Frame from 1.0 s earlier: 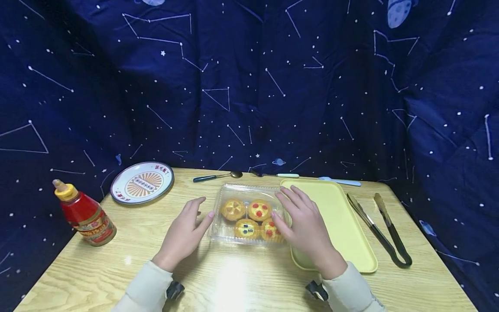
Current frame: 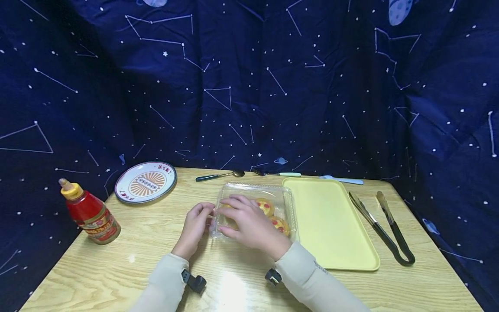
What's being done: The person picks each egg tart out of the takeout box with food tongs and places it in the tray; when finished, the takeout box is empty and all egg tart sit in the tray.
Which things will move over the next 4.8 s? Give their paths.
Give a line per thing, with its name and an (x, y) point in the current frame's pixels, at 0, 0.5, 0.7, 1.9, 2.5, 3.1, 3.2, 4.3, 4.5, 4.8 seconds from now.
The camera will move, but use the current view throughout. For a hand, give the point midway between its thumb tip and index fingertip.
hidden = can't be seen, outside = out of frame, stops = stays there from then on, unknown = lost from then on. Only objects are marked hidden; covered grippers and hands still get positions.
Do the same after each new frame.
left hand: (219, 206) (222, 208) (222, 210) (222, 220) stops
right hand: (223, 219) (220, 226) (220, 227) (231, 220) (242, 219) (254, 216) (256, 217) (278, 219) stops

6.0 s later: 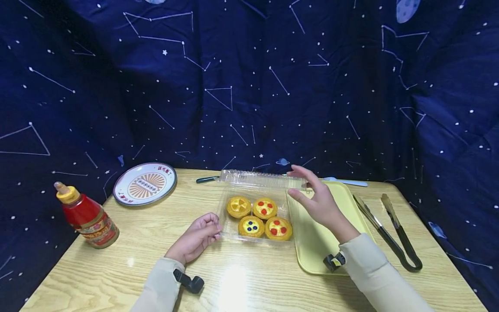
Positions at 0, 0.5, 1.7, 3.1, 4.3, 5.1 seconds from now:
clear plastic takeout box: (259, 206) (259, 198) (261, 190) stops
right hand: (296, 180) (301, 158) (300, 157) (331, 183) (392, 210) (391, 215)

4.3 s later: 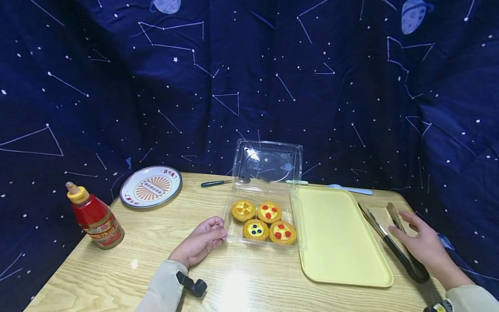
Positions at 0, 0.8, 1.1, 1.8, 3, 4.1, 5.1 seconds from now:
metal tongs with black handle: (396, 241) (396, 241) (396, 240) (401, 228) (357, 221) (290, 213) (274, 214)
right hand: (399, 218) (397, 223) (396, 225) (397, 215) (354, 210) (287, 206) (268, 212)

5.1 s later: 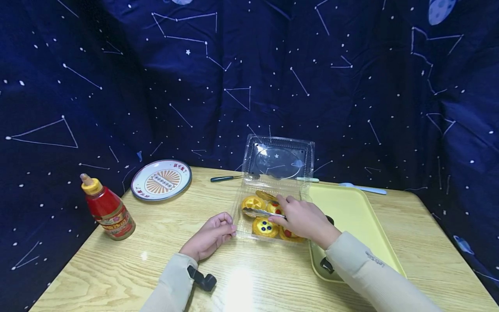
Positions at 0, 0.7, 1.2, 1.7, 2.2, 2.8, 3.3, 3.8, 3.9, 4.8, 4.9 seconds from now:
metal tongs with black handle: (286, 212) (284, 213) (283, 212) (288, 212) (302, 214) (324, 209) (342, 210) (355, 207) (356, 208) (354, 219) (354, 218)
egg tart with yellow fruit: (253, 206) (253, 206) (253, 205) (257, 200) (270, 196) (294, 188) (313, 184) (330, 185) (331, 187) (329, 200) (329, 200)
right hand: (278, 210) (275, 213) (273, 210) (279, 206) (293, 206) (317, 201) (336, 199) (351, 199) (351, 200) (349, 211) (350, 210)

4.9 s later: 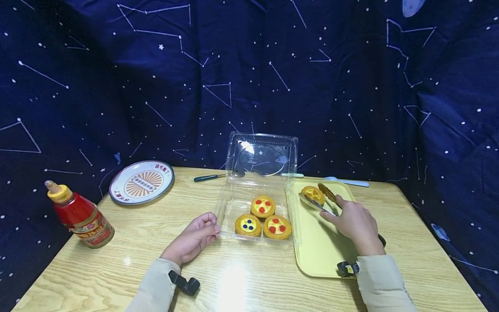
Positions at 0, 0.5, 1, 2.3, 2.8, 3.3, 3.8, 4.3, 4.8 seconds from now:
metal tongs with black handle: (337, 212) (339, 202) (320, 207) (300, 212) (298, 212) (297, 213) (294, 210) (301, 208) (325, 213)
egg tart with red berries: (263, 206) (263, 206) (263, 206) (263, 206) (263, 206) (262, 207) (262, 206) (266, 196) (286, 198)
right hand: (333, 204) (335, 193) (312, 199) (288, 209) (286, 210) (285, 212) (282, 211) (290, 204) (314, 207)

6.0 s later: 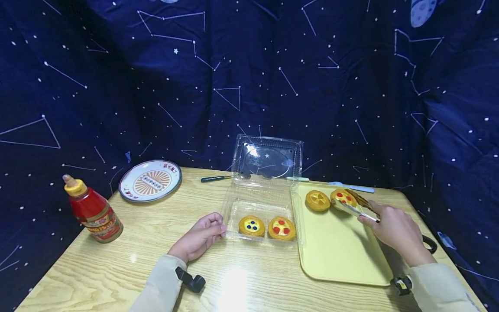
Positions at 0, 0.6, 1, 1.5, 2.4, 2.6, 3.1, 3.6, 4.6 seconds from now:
metal tongs with black handle: (379, 220) (379, 221) (377, 223) (359, 229) (321, 227) (312, 225) (300, 225) (292, 223) (287, 223)
right hand: (367, 209) (367, 211) (367, 210) (347, 220) (308, 222) (298, 223) (287, 225) (279, 222) (275, 221)

